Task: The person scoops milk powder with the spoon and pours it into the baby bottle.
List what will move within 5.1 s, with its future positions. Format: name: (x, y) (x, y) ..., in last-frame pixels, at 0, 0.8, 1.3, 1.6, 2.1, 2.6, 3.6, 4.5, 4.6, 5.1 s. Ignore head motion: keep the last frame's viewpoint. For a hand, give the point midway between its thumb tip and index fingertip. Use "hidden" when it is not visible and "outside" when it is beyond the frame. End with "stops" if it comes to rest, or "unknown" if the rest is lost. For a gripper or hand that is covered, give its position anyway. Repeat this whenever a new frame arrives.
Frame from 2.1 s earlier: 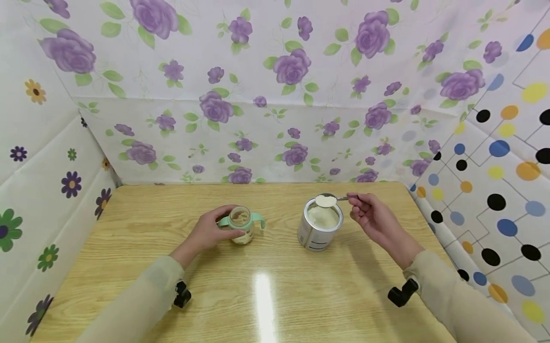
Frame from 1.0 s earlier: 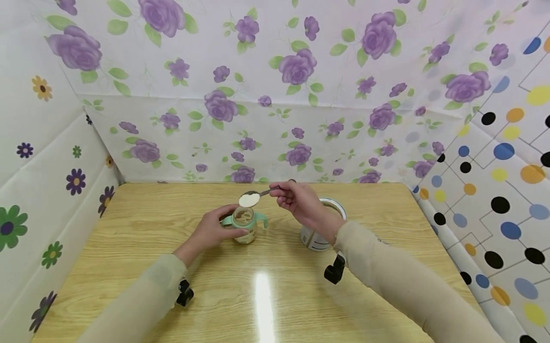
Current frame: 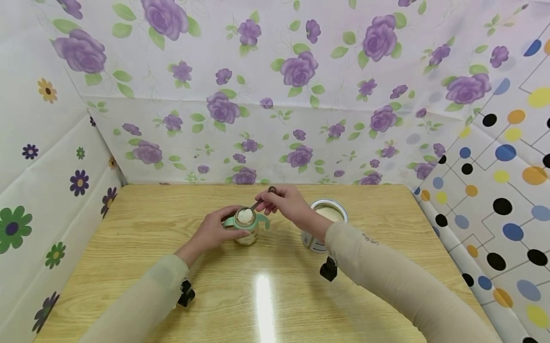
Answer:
dark brown spoon: (256, 205) (255, 216) (255, 216) (255, 213) (275, 191) (329, 185) (343, 210) (345, 210) (345, 210) (340, 207)
left hand: (245, 218) (246, 218) (246, 219) (246, 219) (245, 219) (245, 219) (249, 209) (310, 211) (311, 213) (317, 219)
right hand: (256, 196) (253, 210) (255, 211) (257, 206) (283, 184) (337, 178) (349, 204) (347, 205) (346, 206) (340, 204)

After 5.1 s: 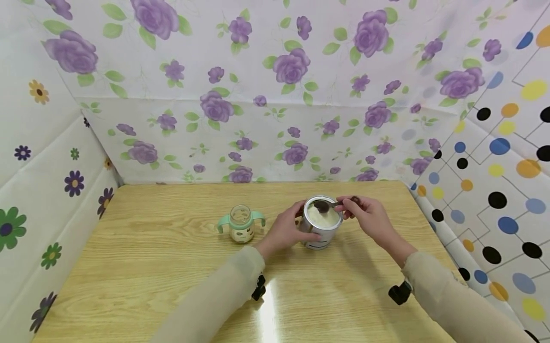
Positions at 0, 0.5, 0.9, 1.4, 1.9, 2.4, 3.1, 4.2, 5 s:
dark brown spoon: (335, 204) (329, 212) (331, 216) (338, 211) stops
left hand: (312, 216) (313, 217) (313, 217) (313, 217) (313, 217) (313, 217) (313, 217) (309, 212) (254, 202)
right hand: (335, 200) (328, 208) (331, 212) (342, 205) stops

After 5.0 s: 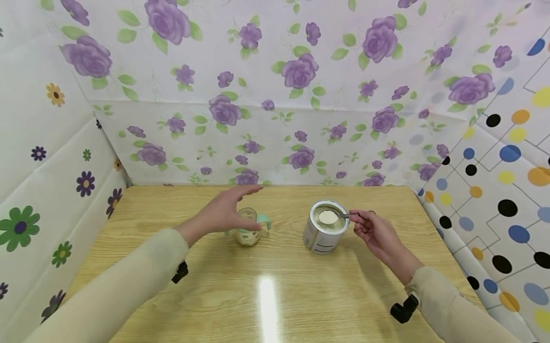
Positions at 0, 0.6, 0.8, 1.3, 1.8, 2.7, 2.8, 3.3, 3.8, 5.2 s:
dark brown spoon: (345, 216) (345, 217) (345, 217) (345, 217) (346, 214) (289, 187) (282, 187) (266, 199) (262, 204) (258, 216)
left hand: (261, 205) (248, 212) (248, 216) (248, 219) stops
right hand: (350, 210) (350, 210) (350, 210) (350, 211) (352, 208) (299, 180) (292, 180) (273, 190) (266, 195) (258, 212)

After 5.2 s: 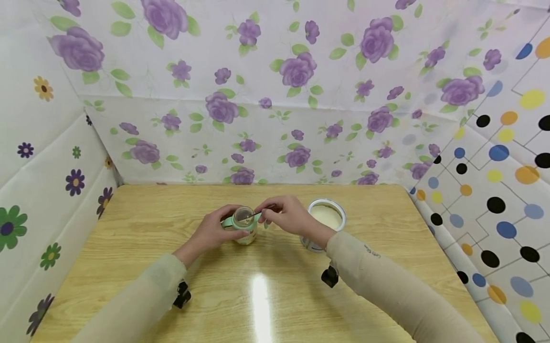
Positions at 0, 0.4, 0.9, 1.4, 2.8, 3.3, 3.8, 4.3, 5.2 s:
dark brown spoon: (255, 214) (255, 214) (254, 214) (255, 213) (265, 196) (321, 182) (343, 204) (340, 211) (340, 212)
left hand: (245, 219) (245, 219) (245, 218) (245, 218) (244, 219) (245, 219) (245, 219) (250, 200) (309, 210)
right hand: (255, 210) (255, 210) (254, 209) (255, 207) (274, 189) (328, 177) (347, 197) (342, 204) (342, 205)

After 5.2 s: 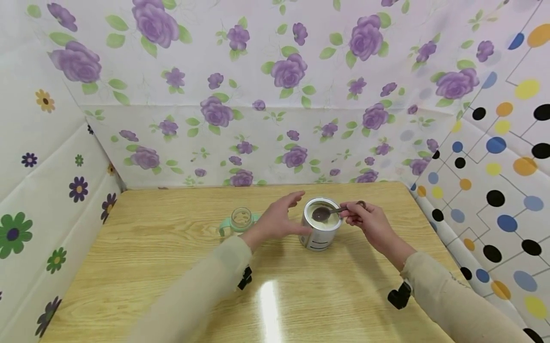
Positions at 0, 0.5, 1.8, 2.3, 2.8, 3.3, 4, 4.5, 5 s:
dark brown spoon: (337, 211) (335, 208) (334, 206) (324, 208) (327, 214) (331, 216) (337, 213) stops
left hand: (305, 209) (312, 214) (316, 215) stops
right hand: (339, 203) (337, 202) (333, 202) (322, 206) (325, 209) (332, 209) (343, 206) stops

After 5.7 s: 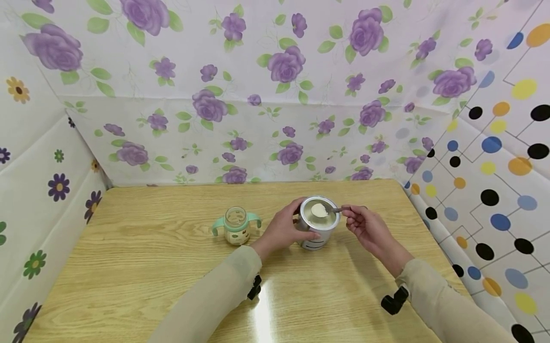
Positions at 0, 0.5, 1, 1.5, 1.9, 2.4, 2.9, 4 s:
dark brown spoon: (336, 210) (336, 210) (335, 209) (334, 209) (334, 209) (336, 210) (335, 210) (332, 195)
left hand: (313, 215) (311, 215) (298, 208) (267, 205) (247, 206) (236, 212) (237, 217) (237, 219)
right hand: (342, 205) (342, 205) (341, 205) (340, 204) (340, 204) (342, 205) (341, 205) (339, 190)

